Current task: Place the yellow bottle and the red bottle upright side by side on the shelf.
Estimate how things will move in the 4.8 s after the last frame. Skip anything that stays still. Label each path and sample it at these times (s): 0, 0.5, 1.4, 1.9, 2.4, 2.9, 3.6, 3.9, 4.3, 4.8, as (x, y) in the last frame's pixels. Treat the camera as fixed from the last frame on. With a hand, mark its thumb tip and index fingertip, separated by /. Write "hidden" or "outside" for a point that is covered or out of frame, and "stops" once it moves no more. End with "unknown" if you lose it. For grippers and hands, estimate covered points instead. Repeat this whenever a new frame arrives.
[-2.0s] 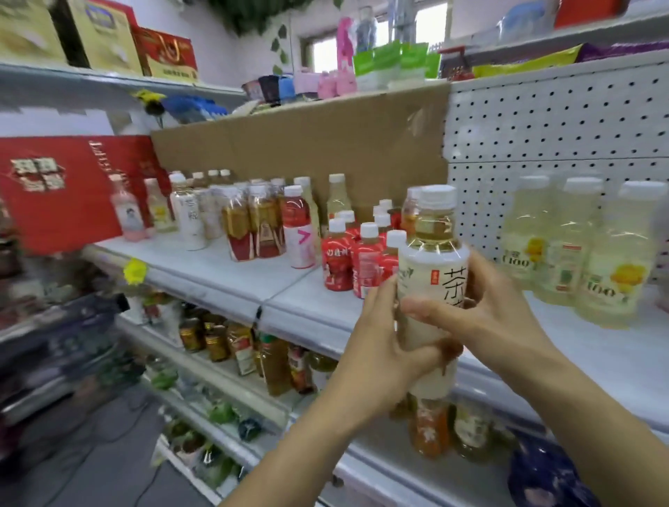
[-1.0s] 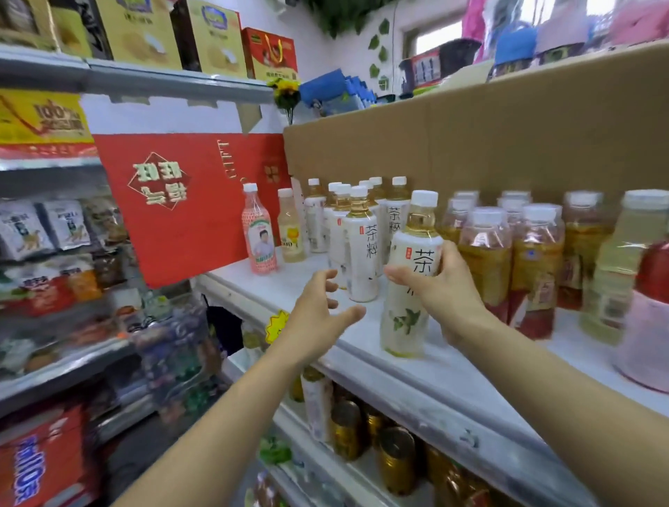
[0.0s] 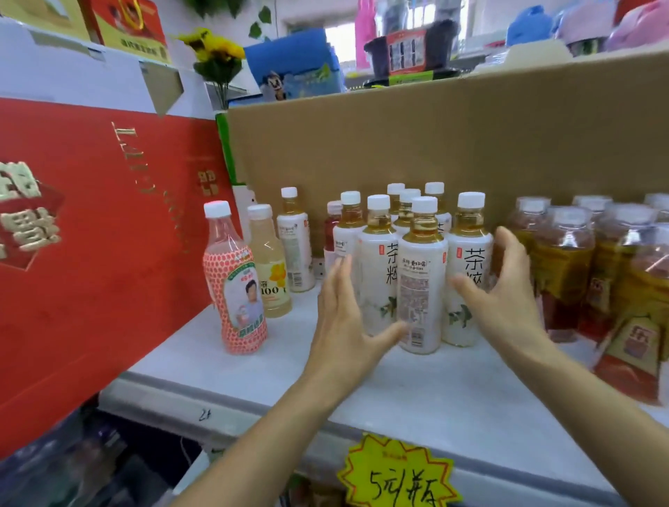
pink patterned soda bottle: (233, 280) (232, 278) (247, 285) (416, 341) outside hidden hidden hidden hidden hidden
pale yellow C100 bottle: (269, 262) (269, 262) (325, 298) (552, 363) hidden hidden hidden hidden hidden hidden
left hand: (411, 324)/(348, 248) (267, 293)/(227, 263) (274, 300)/(254, 274) (460, 351)/(428, 312) outside unknown
right hand: (452, 272)/(494, 225) (268, 276)/(292, 238) (300, 307)/(317, 279) (506, 360)/(527, 331) unknown

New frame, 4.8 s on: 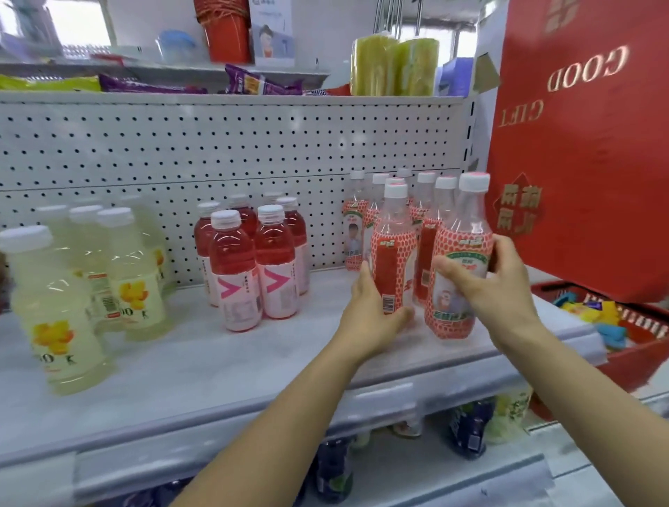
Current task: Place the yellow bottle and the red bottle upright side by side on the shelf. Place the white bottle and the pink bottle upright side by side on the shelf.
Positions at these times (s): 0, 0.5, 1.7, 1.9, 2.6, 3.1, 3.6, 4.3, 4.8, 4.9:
pale yellow C100 bottle: (52, 312) (52, 312) (41, 288) (49, 287) stops
left hand: (422, 306)/(377, 253) (404, 311)/(368, 259) (68, 321)/(43, 280) (73, 315)/(44, 271) outside outside outside outside outside outside
right hand: (434, 260)/(463, 242) (431, 265)/(474, 226) (112, 308)/(146, 283) (103, 313)/(136, 281) outside outside outside outside outside outside

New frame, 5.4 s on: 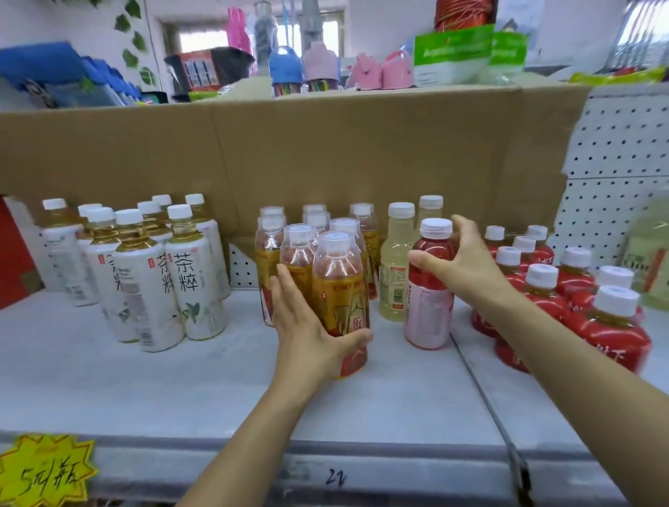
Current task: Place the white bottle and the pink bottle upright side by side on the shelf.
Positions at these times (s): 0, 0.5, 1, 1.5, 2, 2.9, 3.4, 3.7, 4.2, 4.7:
red drink bottle with pink label: (431, 284) (463, 311) (531, 339) (526, 339) (658, 364) outside outside outside outside outside
pale yellow C100 bottle: (398, 262) (398, 262) (400, 263) (421, 290) (506, 334) outside outside outside outside outside
left hand: (374, 323)/(274, 258) (387, 310)/(302, 245) (428, 225)/(372, 208) (445, 235)/(425, 232) (547, 242)/(529, 252) outside outside outside outside (650, 302)/(640, 289)
right hand: (407, 252)/(443, 219) (437, 272)/(449, 248) (509, 298)/(511, 269) (498, 299)/(503, 271) (641, 308)/(649, 275) outside outside outside outside outside

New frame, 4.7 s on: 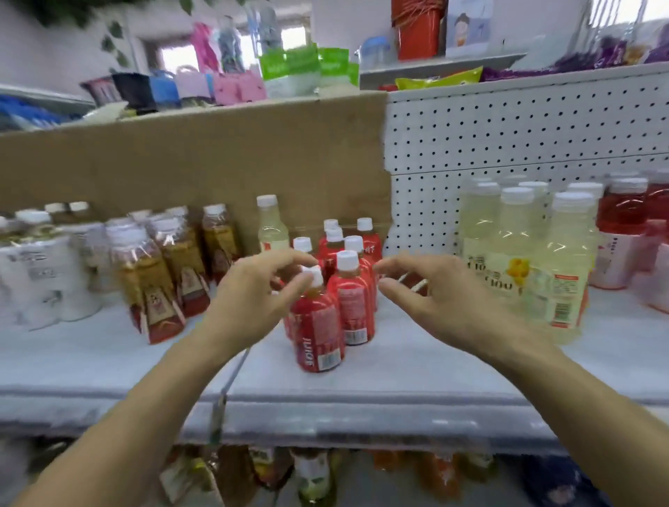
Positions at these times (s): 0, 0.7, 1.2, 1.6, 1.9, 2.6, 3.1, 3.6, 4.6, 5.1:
white-label tea bottle: (63, 267) (63, 267) (63, 267) (63, 267) (63, 267) (63, 267) (63, 267) (63, 267) (64, 266) (9, 275)
white-label tea bottle: (20, 276) (20, 276) (20, 276) (20, 276) (20, 276) (20, 276) (20, 276) (20, 276) (23, 275) outside
white-label tea bottle: hidden hidden hidden hidden hidden hidden hidden hidden (19, 235) outside
pale yellow C100 bottle: (273, 235) (274, 243) (233, 269) (339, 278) (591, 297) (655, 287) hidden hidden hidden hidden
left hand: (311, 275)/(315, 265) (282, 205)/(276, 206) (246, 205)/(241, 216) (345, 164)/(342, 179) (599, 212)/(558, 211) (591, 338)/(561, 282) (234, 400)/(245, 363) outside outside outside
right hand: (378, 282)/(369, 272) (261, 267)/(277, 241) (258, 250)/(272, 227) (320, 305)/(333, 263) (550, 317)/(562, 272) (618, 332)/(661, 277) (287, 383)/(281, 357) outside/(11, 358) (8, 293)/(67, 255) outside/(4, 272)

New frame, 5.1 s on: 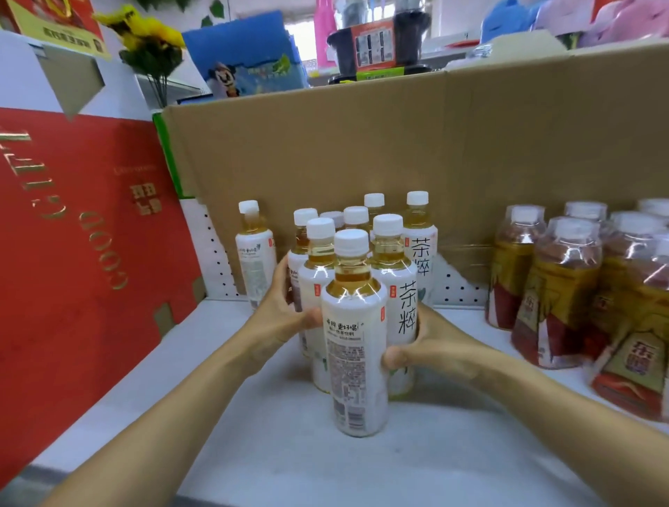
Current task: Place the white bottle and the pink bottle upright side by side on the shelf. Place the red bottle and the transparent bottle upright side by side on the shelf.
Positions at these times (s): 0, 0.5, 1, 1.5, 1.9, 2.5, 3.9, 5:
white-label tea bottle: (392, 308) (300, 318) (277, 316) (277, 316) (277, 316) (277, 316) hidden hidden
white-label tea bottle: (355, 337) (252, 350) (220, 349) (229, 347) (229, 347) (229, 347) hidden hidden
white-label tea bottle: (319, 303) (209, 293) (149, 312) (117, 316) (117, 316) hidden hidden hidden
white-label tea bottle: (302, 272) (208, 269) (178, 266) (178, 266) (178, 266) hidden hidden hidden
white-label tea bottle: (356, 256) (264, 266) (233, 267) (233, 267) (233, 267) hidden hidden hidden
red drink bottle with pink label: (332, 222) (332, 222) (332, 222) (322, 276) (353, 318) outside hidden hidden
left hand: (342, 313)/(308, 247) (225, 313)/(225, 258) (219, 386)/(185, 267) (245, 364)/(158, 268) (255, 344)/(170, 271) outside unknown
right hand: (374, 373)/(363, 299) (277, 372)/(273, 303) (317, 232)/(332, 201) (302, 236)/(313, 214) (346, 261)/(362, 237) outside unknown

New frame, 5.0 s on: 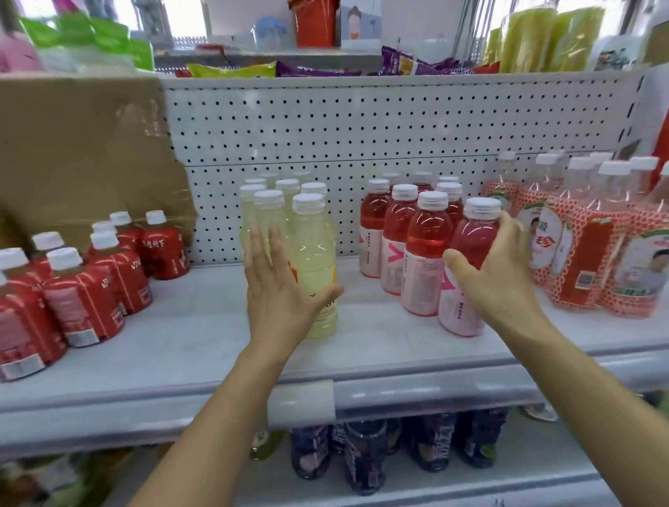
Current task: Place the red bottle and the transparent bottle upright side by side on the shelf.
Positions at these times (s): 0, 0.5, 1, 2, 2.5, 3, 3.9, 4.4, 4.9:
pink patterned soda bottle: (643, 249) (643, 249) (643, 249) outside stops
pink patterned soda bottle: (590, 238) (590, 238) (590, 238) (522, 241) stops
pink patterned soda bottle: (559, 225) (559, 225) (559, 225) (559, 225) (559, 225) (560, 226) (498, 207) stops
pink patterned soda bottle: (534, 209) (534, 209) (534, 209) (534, 209) (534, 209) (534, 209) (534, 209) (530, 214) (497, 216)
pink patterned soda bottle: hidden hidden hidden (613, 205) (613, 205) (613, 205) (613, 205) (602, 211) (594, 213)
left hand: (342, 285)/(267, 222) (379, 284)/(363, 230) outside/(601, 224) (564, 171)/(546, 169) (616, 162)/(614, 121) (586, 177)/(566, 166) (548, 161)/(524, 150) (539, 172)/(535, 170) (517, 168)/(506, 164)
right hand: (447, 252)/(494, 210) (433, 251)/(427, 229) outside outside outside (626, 181)/(623, 177) (620, 158)/(607, 151) (597, 172)/(596, 170) (579, 157)/(574, 150)

